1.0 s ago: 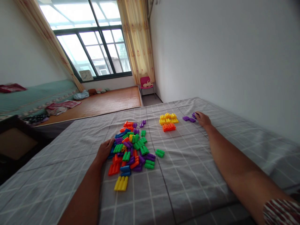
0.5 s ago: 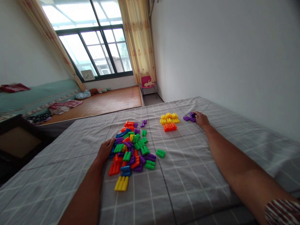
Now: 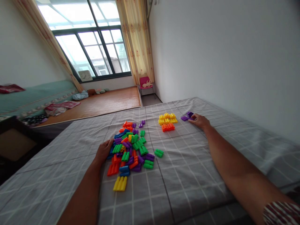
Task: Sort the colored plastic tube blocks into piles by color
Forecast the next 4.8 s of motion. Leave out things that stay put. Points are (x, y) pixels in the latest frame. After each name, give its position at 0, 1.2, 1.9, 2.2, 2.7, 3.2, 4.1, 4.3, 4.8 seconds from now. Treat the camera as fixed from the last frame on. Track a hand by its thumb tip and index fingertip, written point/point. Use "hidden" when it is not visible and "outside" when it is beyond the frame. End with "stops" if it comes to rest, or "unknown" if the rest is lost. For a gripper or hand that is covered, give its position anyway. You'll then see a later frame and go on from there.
right hand: (189, 120)/(192, 118) (186, 119)/(189, 117) (193, 117)/(196, 118) (194, 114)/(197, 114) (143, 132)/(141, 131) (136, 132)/(133, 131) (167, 130)/(164, 126) (156, 131)/(152, 127) (151, 136)/(151, 132)

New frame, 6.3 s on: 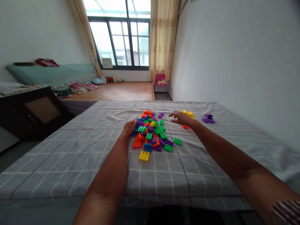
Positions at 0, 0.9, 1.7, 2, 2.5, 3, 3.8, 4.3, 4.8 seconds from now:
orange tube block: (186, 127) (186, 127) (186, 127) (191, 129) (192, 130) (193, 132) stops
right hand: (172, 122)/(169, 118) (171, 125)/(168, 120) (193, 127)/(188, 124) (190, 132)/(187, 132) (188, 131)/(187, 132) (192, 122)/(190, 120) (193, 124)/(190, 121) stops

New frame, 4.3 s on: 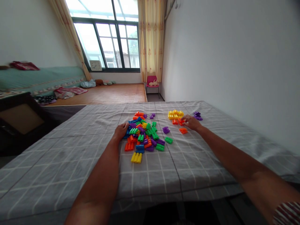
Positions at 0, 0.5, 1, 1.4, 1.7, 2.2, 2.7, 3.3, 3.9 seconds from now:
orange tube block: (183, 131) (183, 131) (182, 130) (176, 120) (177, 120) (178, 122) (178, 121) (180, 123) (180, 123)
right hand: (183, 124)/(181, 121) (183, 124)/(181, 121) (181, 134)/(183, 131) (176, 122)/(174, 118) (176, 124)/(174, 120) (178, 125)/(174, 121) (178, 124)/(175, 121) (162, 131)/(163, 130) (168, 132)/(165, 129)

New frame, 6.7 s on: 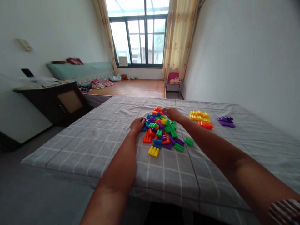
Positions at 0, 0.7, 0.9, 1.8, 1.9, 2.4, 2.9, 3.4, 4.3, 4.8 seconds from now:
purple tube block: hidden (191, 130) (195, 133) (211, 120) (221, 112) (221, 117) stops
purple tube block: hidden hidden hidden (152, 119) (152, 119) (152, 119) (152, 119) (168, 124) (202, 135) (239, 119)

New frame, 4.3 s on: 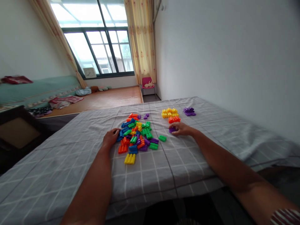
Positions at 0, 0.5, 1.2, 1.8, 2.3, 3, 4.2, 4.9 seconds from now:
purple tube block: (172, 130) (197, 109) (190, 111) stops
yellow tube block: (139, 125) (139, 125) (139, 125) (139, 125) (139, 125) hidden (167, 109) (172, 110)
right hand: (173, 134)/(170, 129) (193, 109)/(196, 108) (189, 111)/(189, 111) (170, 120)/(168, 118) (143, 132)/(141, 131) (132, 129)/(129, 127) (167, 111)/(166, 108) (167, 111)/(167, 111)

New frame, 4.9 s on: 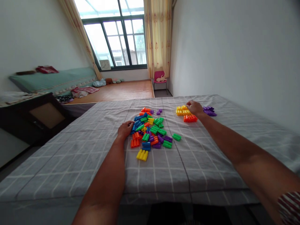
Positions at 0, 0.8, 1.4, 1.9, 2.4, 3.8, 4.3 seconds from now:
green tube block: (155, 129) (156, 127) (216, 119) stops
green tube block: (162, 132) (162, 132) (162, 132) (162, 132) (162, 132) (226, 118) (222, 119)
right hand: (183, 107)/(183, 107) (159, 128)/(157, 123) (222, 119)/(222, 119) (215, 122)/(220, 119) (214, 120)/(220, 118) (222, 118)/(226, 116) (227, 119)/(226, 118)

